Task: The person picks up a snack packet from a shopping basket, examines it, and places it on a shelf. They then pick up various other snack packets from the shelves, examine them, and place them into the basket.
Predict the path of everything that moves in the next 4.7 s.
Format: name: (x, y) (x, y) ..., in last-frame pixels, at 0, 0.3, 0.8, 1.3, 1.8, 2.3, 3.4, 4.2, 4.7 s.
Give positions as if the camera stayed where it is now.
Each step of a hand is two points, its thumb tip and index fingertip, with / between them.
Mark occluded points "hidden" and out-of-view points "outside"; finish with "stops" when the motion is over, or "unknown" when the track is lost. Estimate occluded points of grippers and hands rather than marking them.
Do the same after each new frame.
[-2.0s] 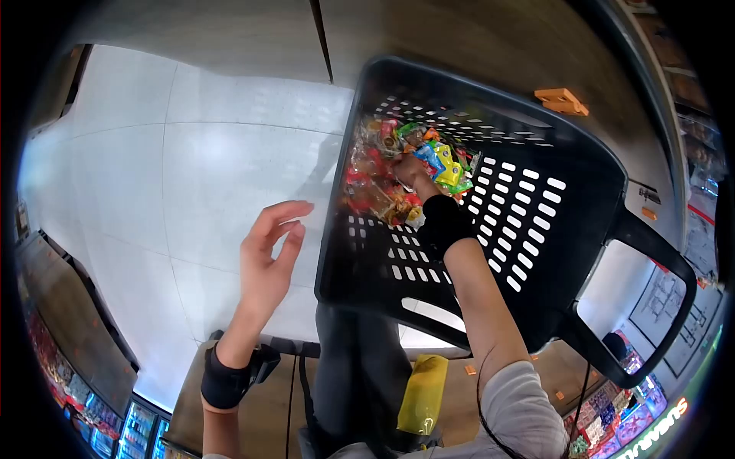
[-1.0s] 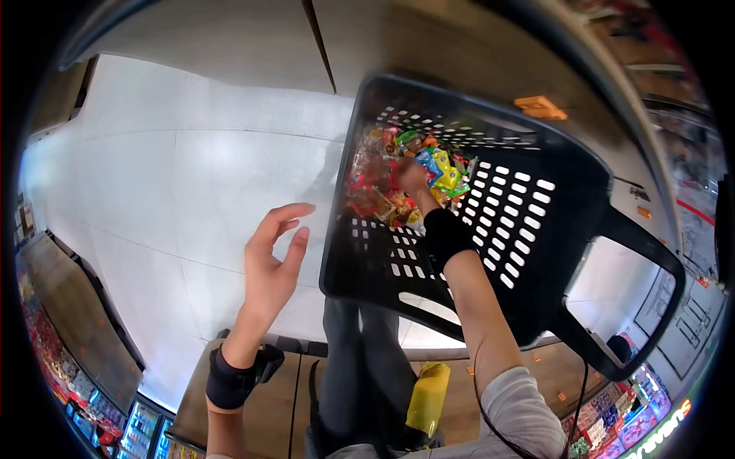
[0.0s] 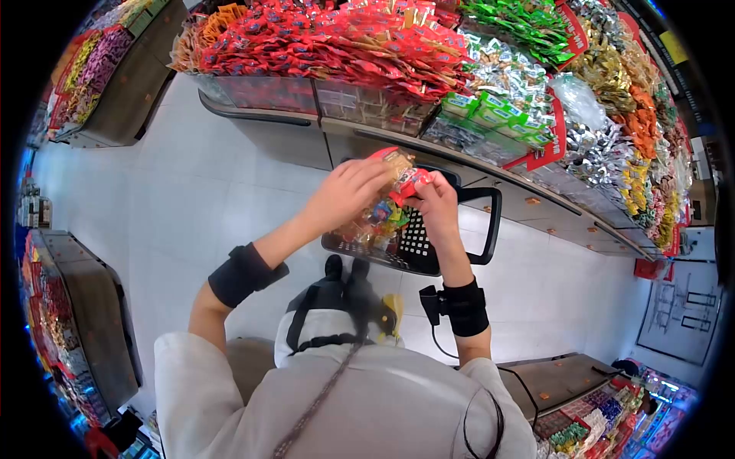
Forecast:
red snack packet with yellow-brown window: (401, 174) (420, 196) (415, 203) (416, 219) (405, 219) (360, 198) (217, 135) (286, 39) outside
left hand: (373, 196)/(389, 175) (389, 205)/(407, 187) (401, 200)/(401, 193) (404, 190)/(403, 179) (377, 188)/(379, 187) (328, 166)/(336, 168) (200, 124)/(209, 118) (271, 38)/(279, 29) outside
right hand: (418, 180)/(415, 178) (444, 205)/(446, 206) (451, 210)/(453, 188) (439, 224)/(440, 220) (426, 224)/(426, 221) (380, 203)/(383, 201) (230, 142)/(233, 141) (298, 39)/(301, 37) outside

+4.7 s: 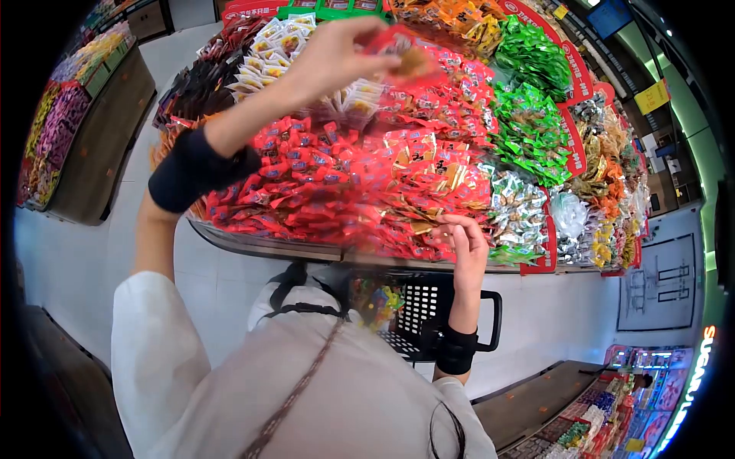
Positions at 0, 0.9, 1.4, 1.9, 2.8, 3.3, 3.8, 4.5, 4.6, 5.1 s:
red snack packet with yellow-brown window: (408, 60) (433, 57) (435, 59) hidden hidden hidden hidden hidden hidden hidden
left hand: (394, 63)/(391, 45) (424, 63)/(427, 48) (418, 71)/(419, 60) (415, 75)/(418, 70) (420, 74)/(422, 69) (472, 61)/(468, 50) (406, 178)/(412, 161) (361, 246)/(363, 228) (350, 249)/(352, 233) (284, 302)/(284, 285)
right hand: (458, 226)/(448, 217) (441, 198)/(434, 192) (439, 195)/(430, 191) (436, 199)/(427, 196) (442, 228)/(434, 223) (458, 248)/(450, 243) (459, 265)/(450, 260) (421, 269)/(414, 264) (413, 269)/(405, 265) (390, 314)/(388, 307)

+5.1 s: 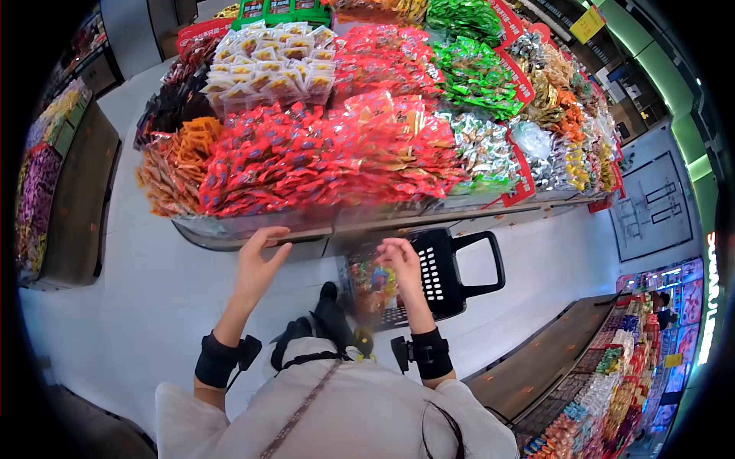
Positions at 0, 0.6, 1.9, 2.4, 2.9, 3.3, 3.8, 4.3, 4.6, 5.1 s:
left hand: (287, 247)/(285, 231) (318, 299)/(318, 281) (424, 338)/(420, 331) (391, 324)/(386, 317) (385, 320)/(381, 314) (380, 322)/(378, 314) (392, 320)/(389, 313) (407, 313)/(401, 308) (398, 312)/(393, 307) (386, 308)/(384, 303)
right hand: (390, 246)/(386, 241) (404, 298)/(396, 295) (457, 324)/(451, 325) (439, 317)/(435, 320) (435, 315)/(431, 317) (438, 310)/(434, 312) (445, 297)/(440, 299) (446, 295)/(442, 297) (438, 297)/(435, 299) (412, 290)/(409, 290)

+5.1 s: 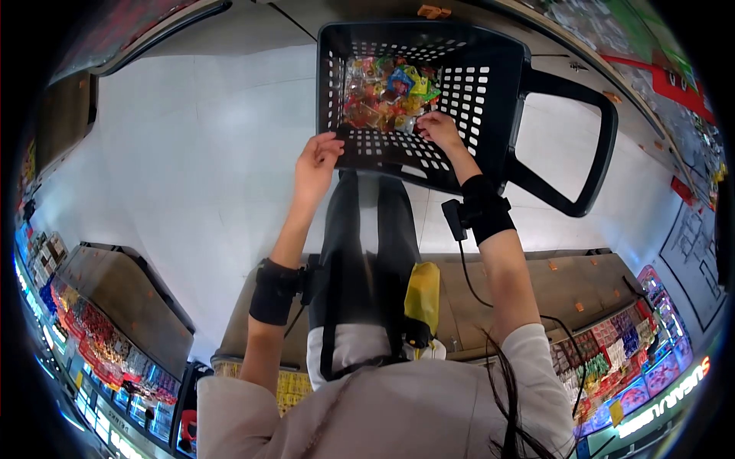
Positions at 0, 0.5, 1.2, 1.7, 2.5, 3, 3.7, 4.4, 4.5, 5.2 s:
red snack packet with black label and blue logo: hidden hidden hidden hidden hidden (387, 92) outside hidden hidden outside
left hand: (332, 149)/(333, 137) (334, 128)/(333, 119) (342, 122)/(342, 112) (340, 120)/(340, 110) (341, 120)/(341, 109) (339, 140)/(340, 123) unknown
right hand: (421, 122)/(417, 121) (417, 101)/(420, 100) (407, 103)/(409, 100) (391, 105)/(389, 100) (395, 115)/(396, 114) (393, 92)/(405, 91) outside/(617, 458) unknown

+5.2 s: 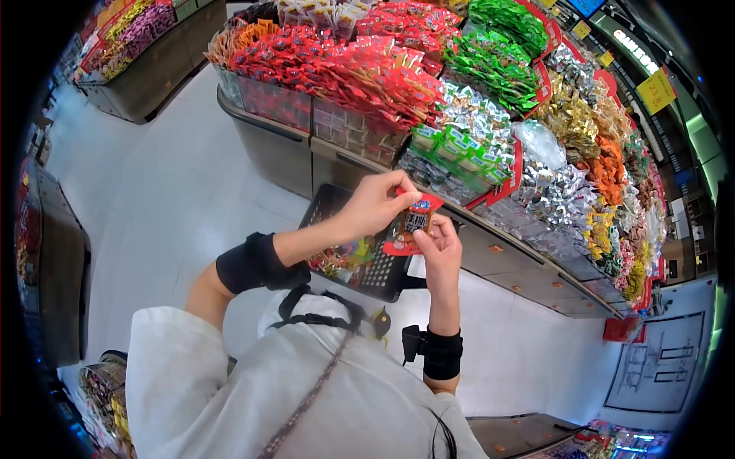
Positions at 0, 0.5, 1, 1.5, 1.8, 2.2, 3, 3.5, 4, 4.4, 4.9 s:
red snack packet with black label and blue logo: (412, 224) (402, 230) (397, 237) (396, 235) (391, 233) (385, 238) (247, 188) (184, 139) (217, 90) (281, 50) (329, 33)
left hand: (418, 196)/(411, 198) (405, 202)/(399, 205) (399, 214)/(394, 216) (396, 229)/(397, 213) (387, 230)/(388, 217) (380, 228)/(379, 215) (233, 168)/(234, 170) (173, 128)/(179, 125) (208, 77)/(214, 73) (245, 34)/(249, 32) (295, 28)/(298, 26)
right hand: (417, 233)/(423, 216) (406, 237)/(415, 221) (401, 243)/(408, 227) (404, 242)/(405, 226) (402, 238)/(402, 227) (396, 234)/(403, 232) (249, 180)/(256, 174) (181, 130)/(189, 124) (217, 81)/(223, 75) (282, 37)/(289, 29) (326, 22)/(333, 18)

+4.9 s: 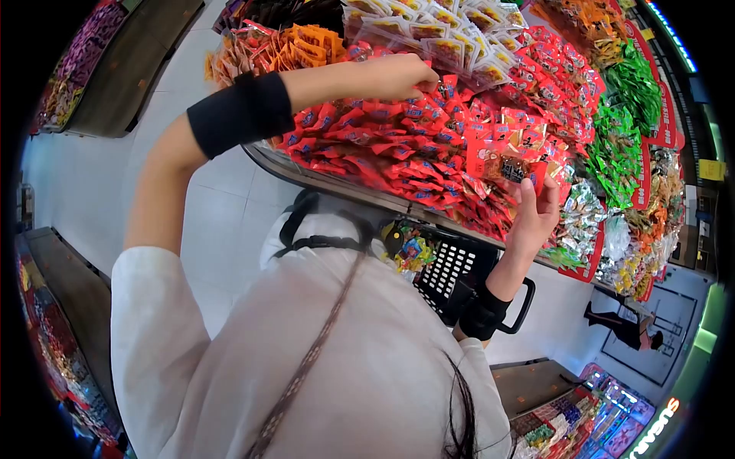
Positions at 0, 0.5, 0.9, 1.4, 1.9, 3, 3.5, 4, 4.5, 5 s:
red snack packet with black label and blue logo: (508, 168) (500, 121) (505, 101) (473, 94) (446, 94) (440, 91) (448, 91) (445, 89) stops
left hand: (421, 98)/(424, 89) (401, 102)/(411, 98) (424, 103)/(429, 96) (420, 109)/(428, 108) (415, 105)/(416, 102) (395, 92)/(397, 85) (395, 90)/(395, 85) (396, 89)/(397, 84) (396, 91)/(399, 86) (403, 98)/(404, 92)
right hand: (527, 180)/(538, 169) (518, 130)/(527, 118) (523, 101)/(529, 92) (487, 93)/(491, 86) (444, 110)/(450, 102) (445, 97)/(442, 95) (468, 119)/(468, 116) (450, 98)/(448, 97) (471, 86)/(472, 84) (492, 162)/(487, 154)

